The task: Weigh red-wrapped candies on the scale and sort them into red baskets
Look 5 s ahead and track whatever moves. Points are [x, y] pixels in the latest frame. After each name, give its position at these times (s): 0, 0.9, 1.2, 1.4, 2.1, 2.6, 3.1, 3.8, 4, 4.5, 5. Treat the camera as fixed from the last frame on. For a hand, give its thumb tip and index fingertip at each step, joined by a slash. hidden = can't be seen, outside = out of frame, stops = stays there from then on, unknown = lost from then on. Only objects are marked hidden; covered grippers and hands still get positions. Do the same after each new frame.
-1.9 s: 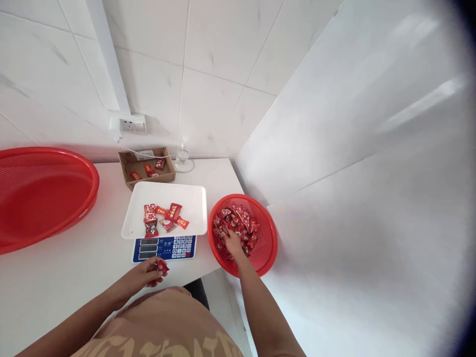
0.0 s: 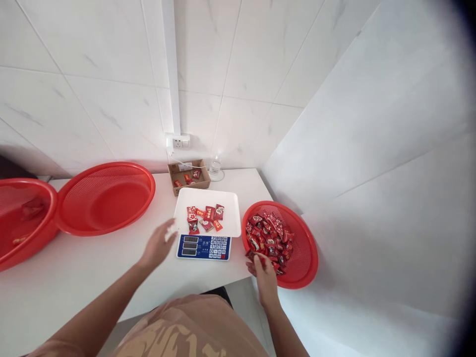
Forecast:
pair of red, white and dark candies: [193, 220] [193, 220] [192, 215] [189, 216] [139, 221] [139, 221] [139, 221] [139, 221] [139, 221] hidden hidden
bunch of red and orange candies: [211, 215] [211, 215] [211, 215] [211, 215] [211, 215] [212, 212] [207, 197] [192, 210] [154, 200] [133, 224] [133, 224]
pink and white wrapped candy: [206, 225] [206, 225] [206, 225] [206, 225] [206, 225] [206, 225] [206, 225] [206, 225] [206, 225] [206, 225] [198, 212]
left hand: [176, 233]/[175, 221] [191, 224]/[190, 212] [195, 222]/[196, 212] [191, 221]/[194, 215] [179, 213]/[175, 204] [223, 225]/[227, 213] [212, 195]/[212, 194] [196, 207]/[194, 205] [162, 197]/[157, 197] [172, 209]/[174, 201] [194, 216]/[200, 217]

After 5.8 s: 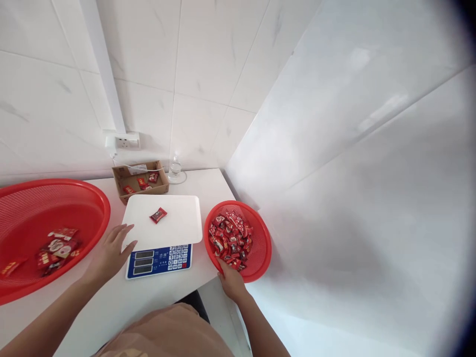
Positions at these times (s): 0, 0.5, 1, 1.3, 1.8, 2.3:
red candy packet with printed picture: hidden hidden hidden [235, 244] [170, 250] [171, 246]
small red candy packet: hidden hidden hidden hidden [161, 256] [147, 269]
left hand: [134, 238]/[134, 225] [161, 257]/[163, 251] [167, 269]/[173, 264] [178, 266]/[182, 260] [171, 257]/[167, 237] [153, 260]/[152, 254]
right hand: [219, 273]/[218, 254] [230, 252]/[238, 241] [237, 248]/[238, 247] [236, 238]/[237, 235] [183, 240]/[183, 238] [171, 243]/[174, 246]

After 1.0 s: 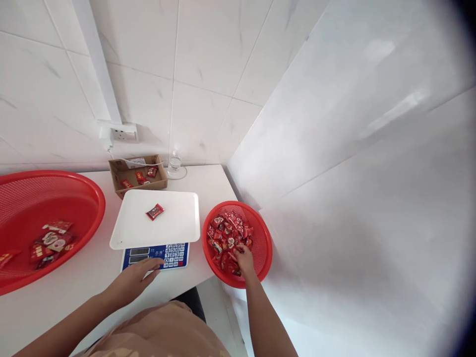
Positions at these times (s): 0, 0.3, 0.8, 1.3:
red candy packet with printed picture: hidden [231, 245] [162, 251] [163, 246]
small red candy packet: hidden hidden [152, 258] [136, 270]
left hand: [159, 270]/[165, 263] [170, 268]/[175, 261] [161, 259]/[160, 236] [143, 261]/[143, 254]
right hand: [234, 248]/[235, 246] [232, 239]/[234, 236] [175, 242]/[176, 238] [164, 244]/[166, 247]

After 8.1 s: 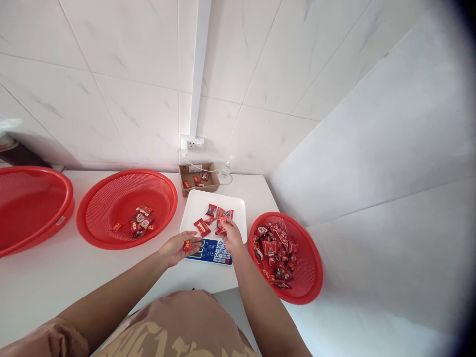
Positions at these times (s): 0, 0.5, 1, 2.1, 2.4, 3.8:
small orange-red wrapped candy: [188, 245] [187, 251] [187, 257] [202, 280] [227, 241] [259, 243]
left hand: [195, 237]/[195, 233] [192, 257]/[194, 245] [194, 259]/[191, 254] [205, 278]/[199, 279] [198, 272]/[195, 271] [197, 258]/[195, 258]
right hand: [221, 222]/[224, 220] [231, 224]/[234, 221] unknown

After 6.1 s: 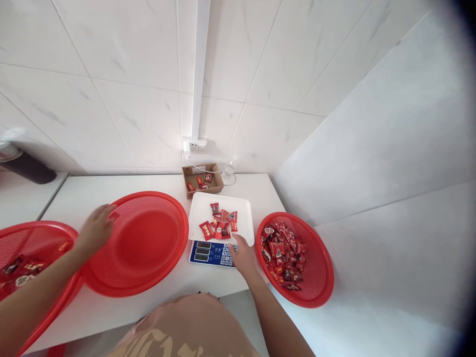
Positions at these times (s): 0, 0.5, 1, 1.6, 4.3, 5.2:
handful of red wrapped candies: [217, 228] [220, 227] [216, 226] [132, 242] stops
left hand: [115, 221]/[117, 206] [215, 234]/[213, 217] [218, 233]/[219, 220] [166, 255]/[163, 241] [196, 283]/[192, 263] [221, 292]/[219, 272]
right hand: [231, 244]/[230, 234] [222, 233]/[224, 223] [215, 226]/[217, 218] [230, 225]/[234, 210] [272, 261]/[271, 250] [283, 263]/[278, 254]

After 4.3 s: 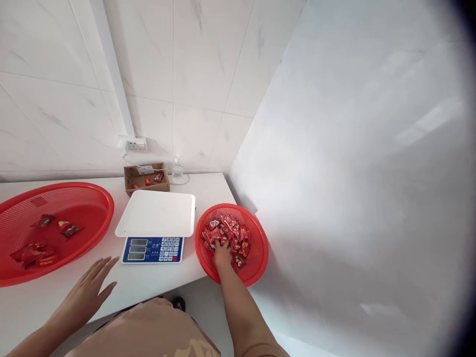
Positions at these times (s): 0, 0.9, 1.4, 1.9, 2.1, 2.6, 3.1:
large plain red packet: hidden hidden hidden [247, 229] [203, 240] [149, 216] [139, 209]
red packets with white dots: hidden hidden [232, 225] [240, 247] [208, 266] [173, 263] [145, 269]
left hand: [112, 280]/[115, 260] [141, 284]/[146, 266] [133, 297]/[138, 276] [144, 281]/[150, 267] [167, 255]/[173, 244] [143, 219]/[147, 219] [139, 252]/[142, 255]
right hand: [214, 252]/[215, 242] [222, 251]/[221, 244] [228, 234]/[228, 220] [243, 232]/[249, 226] [204, 246]/[211, 236] [177, 239]/[180, 242] [141, 249]/[143, 254]

